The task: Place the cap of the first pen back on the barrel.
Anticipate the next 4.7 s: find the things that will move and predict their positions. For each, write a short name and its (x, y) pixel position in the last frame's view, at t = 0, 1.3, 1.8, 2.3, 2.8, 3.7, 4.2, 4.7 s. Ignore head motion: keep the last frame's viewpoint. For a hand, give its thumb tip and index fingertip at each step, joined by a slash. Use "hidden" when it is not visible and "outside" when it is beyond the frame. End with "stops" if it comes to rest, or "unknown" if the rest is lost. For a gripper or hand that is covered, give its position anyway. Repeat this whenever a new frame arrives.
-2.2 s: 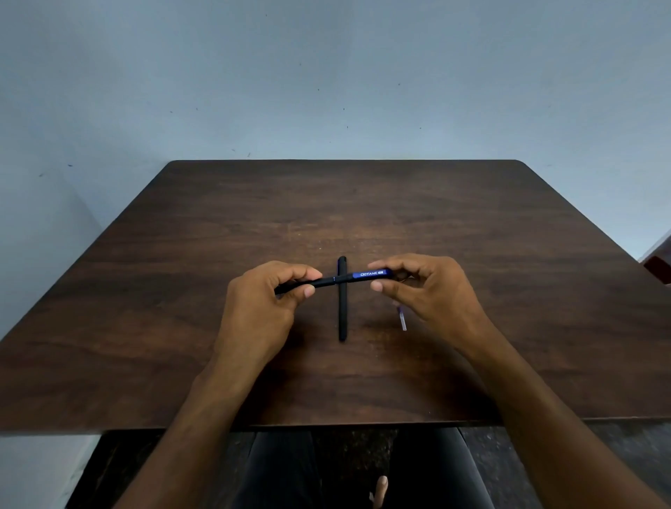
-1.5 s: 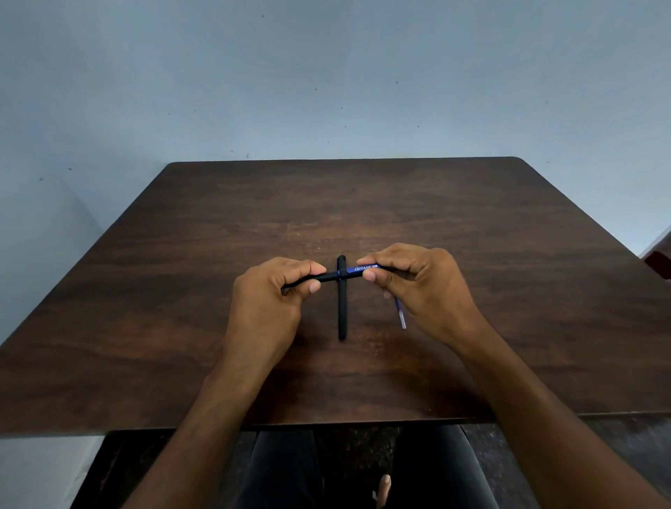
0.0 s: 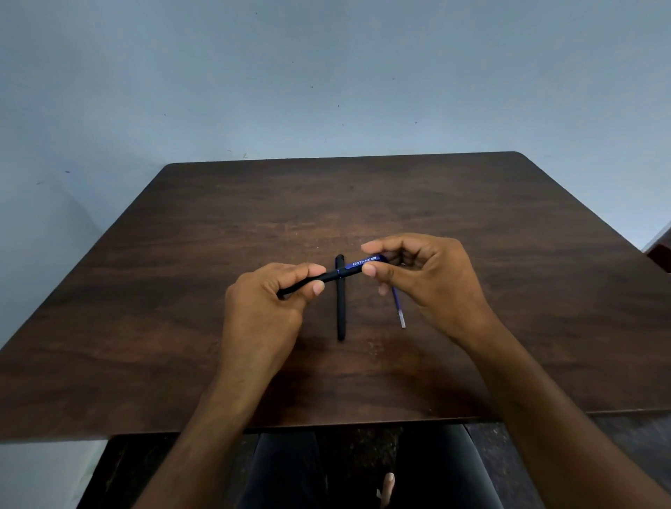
black capped pen with blue clip: (332, 275) (342, 275) (340, 271) (343, 277) (327, 277) (338, 278) (346, 272) (426, 273)
left hand: (316, 285)/(321, 261) (343, 287)/(335, 265) (345, 280)/(334, 263) (349, 282)/(341, 267) (336, 274)/(328, 267) (347, 272)/(337, 268) (352, 265)/(344, 258) (399, 253)/(399, 249)
right hand: (370, 271)/(368, 251) (377, 249)/(370, 229) (369, 241)/(362, 222) (372, 245)/(367, 220) (371, 242)/(366, 224) (361, 239)/(360, 223) (351, 253)/(349, 253) (414, 244)/(416, 258)

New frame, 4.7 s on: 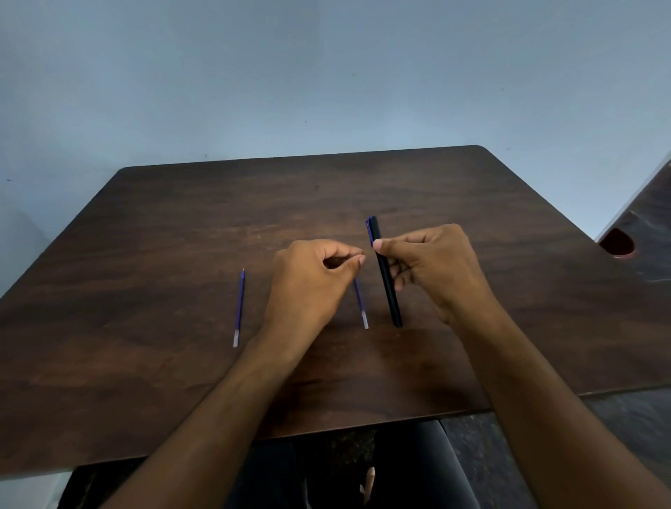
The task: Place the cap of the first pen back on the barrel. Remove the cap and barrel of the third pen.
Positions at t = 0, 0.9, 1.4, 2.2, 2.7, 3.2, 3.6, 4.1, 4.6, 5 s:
black capped pen with blue clip: (386, 272) (419, 294) (420, 293) (412, 295) stops
black pen barrel: (302, 318) (302, 318) (302, 318) (302, 318) (309, 308) (322, 318) (333, 298) (346, 308) (360, 317) (372, 312)
left hand: (361, 252)/(361, 248) (373, 263)/(372, 263) (356, 260)/(354, 258) (279, 262)/(275, 262) (279, 253)/(268, 246) (304, 249)/(303, 253) (304, 245)/(304, 248) (306, 245)/(305, 247) (301, 246)/(296, 245) (322, 257)/(307, 260)
right hand: (377, 242)/(379, 256) (393, 272)/(415, 274) (400, 268)/(419, 274) (295, 284)/(321, 291) (301, 285)/(318, 301) (311, 268)/(303, 284) (315, 261)/(301, 277) (317, 255)/(302, 272) (341, 278)/(325, 292) (348, 277)/(342, 286)

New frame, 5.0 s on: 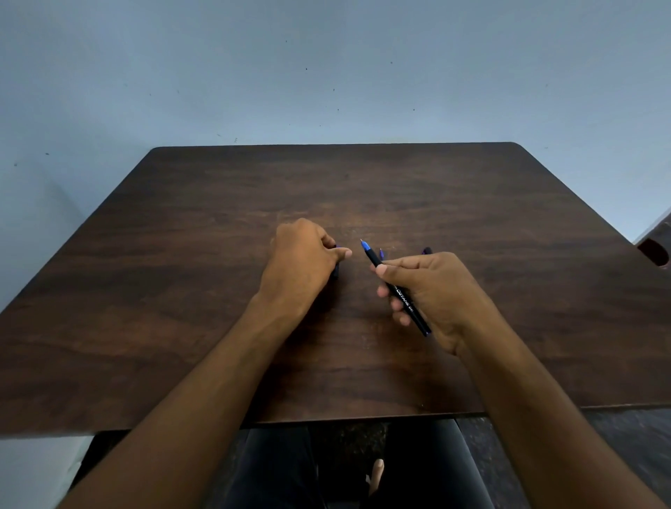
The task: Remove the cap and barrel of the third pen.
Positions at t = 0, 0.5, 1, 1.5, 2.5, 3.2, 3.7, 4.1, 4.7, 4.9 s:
black pen barrel: (408, 304) (405, 306) (391, 301) (386, 293) stops
black and blue pen grip section: (371, 254) (370, 254) (356, 245) (345, 243) (341, 247) (345, 246) (336, 248) stops
left hand: (351, 247)/(335, 249) (355, 251)/(330, 249) (350, 246)/(367, 241) (350, 241)/(352, 245) (351, 234)/(359, 246) (346, 245)/(361, 236) (352, 240)/(344, 254) (344, 248)/(347, 244) stops
right hand: (380, 269)/(372, 277) (383, 273)/(373, 282) (370, 269)/(356, 277) (361, 266)/(351, 275) (361, 268)/(350, 275) (367, 267)/(357, 277) (357, 269)/(349, 277) (360, 267)/(350, 274) (361, 270)/(352, 270) (361, 267)/(352, 260)

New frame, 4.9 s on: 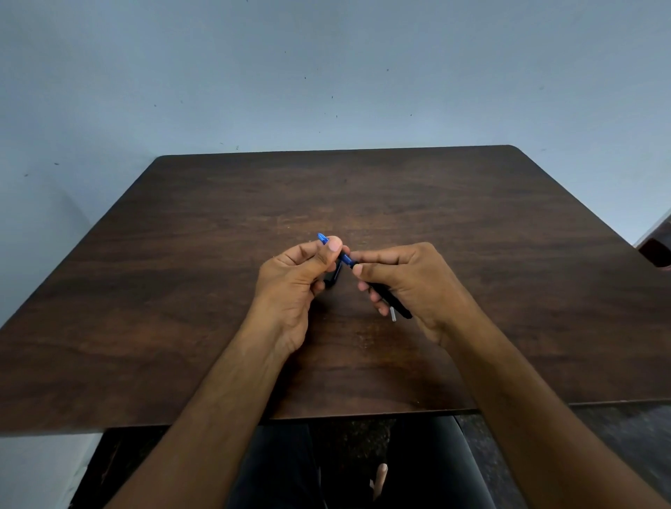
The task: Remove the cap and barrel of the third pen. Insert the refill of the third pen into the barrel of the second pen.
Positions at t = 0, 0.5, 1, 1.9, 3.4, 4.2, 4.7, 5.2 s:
black pen barrel: (385, 293) (392, 293) (398, 294) (399, 294) (389, 293) (380, 288) (377, 284) (370, 284)
black and blue pen grip section: (332, 246) (326, 238) (308, 231) (340, 290) (338, 299) stops
blue ink refill: hidden (350, 258) (355, 263) (363, 261) (351, 258) (338, 254) (318, 237) (290, 269)
left hand: (341, 241)/(343, 249) (331, 227)/(333, 237) (312, 225)/(314, 228) (353, 295)/(335, 286) (345, 249)/(345, 255) (320, 235)/(320, 238) (302, 219)/(306, 224) (294, 240)/(289, 247)
right hand: (357, 267)/(348, 260) (357, 266)/(360, 281) (360, 268)/(364, 281) (368, 267)/(370, 281) (358, 261)/(352, 271) (365, 277)/(354, 269) (362, 280)/(357, 266) (358, 275)/(349, 263)

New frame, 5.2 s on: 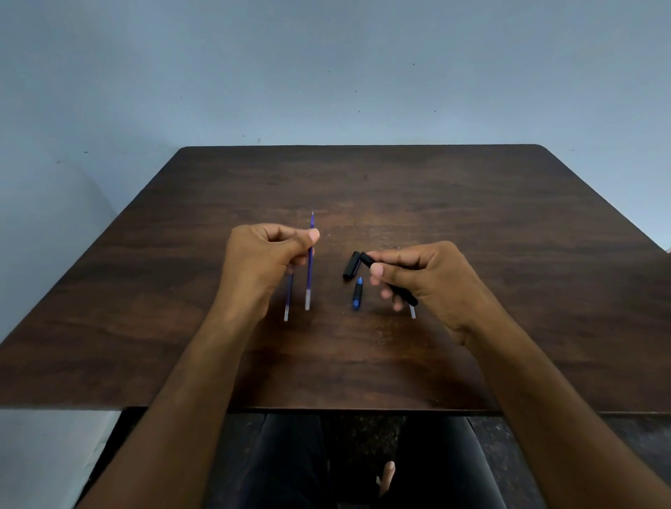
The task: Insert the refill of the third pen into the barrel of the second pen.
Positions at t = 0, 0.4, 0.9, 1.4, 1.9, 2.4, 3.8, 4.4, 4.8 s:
black pen barrel: (390, 280) (380, 283) (382, 284) (384, 285) (387, 285) (383, 280) (366, 272) stops
blue ink refill: (310, 262) (276, 282) (275, 287) (275, 288) (276, 287) hidden hidden hidden hidden
blue ink refill: (412, 312) (412, 312) (412, 312) (412, 312) (412, 312) (412, 312) (406, 282) (410, 251) (428, 221)
left hand: (316, 234)/(310, 241) (289, 255)/(276, 267) (295, 261)/(278, 268) (293, 258)/(277, 267) (289, 262)/(275, 268) (372, 254)/(359, 254) (377, 276)/(370, 266) (371, 274)/(365, 262) (370, 277)/(366, 262)
right hand: (378, 271)/(370, 259) (367, 272)/(360, 271) (364, 263)/(365, 270) (366, 265)/(367, 272) (369, 260)/(370, 269) (382, 257)/(384, 264) (399, 279)/(416, 294) (402, 245)/(408, 262) (423, 219)/(421, 231)

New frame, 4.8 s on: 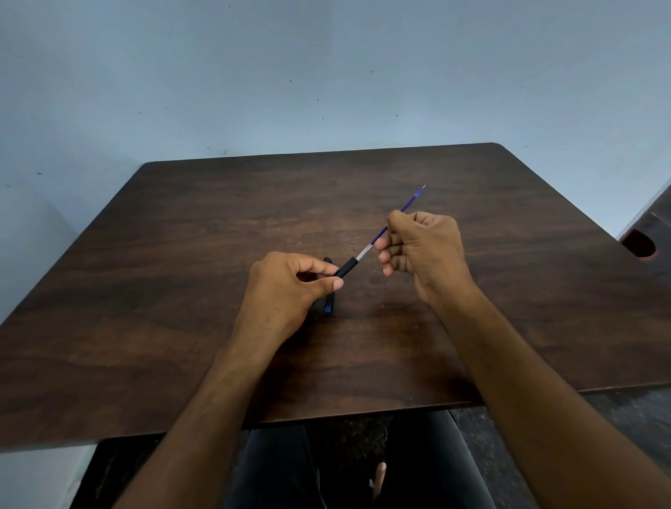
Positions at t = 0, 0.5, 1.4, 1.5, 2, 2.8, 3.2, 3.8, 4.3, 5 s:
black pen barrel: (335, 277) (333, 275) (327, 271) (322, 269) (290, 272) (287, 273) (289, 271) stops
black and blue pen grip section: (329, 302) (329, 302) (329, 302) (329, 302) (329, 302) (373, 249) (364, 251) (363, 249) (352, 254) (341, 261)
blue ink refill: (391, 224) (368, 243) (353, 252) (350, 251) (320, 256) (325, 262) (327, 261) (326, 260) (322, 264) hidden
left hand: (341, 282)/(336, 267) (338, 280)/(333, 265) (325, 273)/(328, 259) (322, 272)/(328, 259) (291, 275)/(293, 258) (293, 277)/(301, 256) (295, 276)/(303, 255) (294, 276)/(302, 255) (293, 278)/(301, 256) (298, 276)/(308, 255)
right hand: (389, 221)/(387, 233) (368, 244)/(367, 251) (357, 238)/(366, 252) (353, 238)/(366, 253) (334, 272)/(352, 284) (376, 249)/(369, 253) (369, 247)/(363, 254) (369, 248)/(362, 251) (358, 261)/(352, 249) (348, 267)/(339, 254)

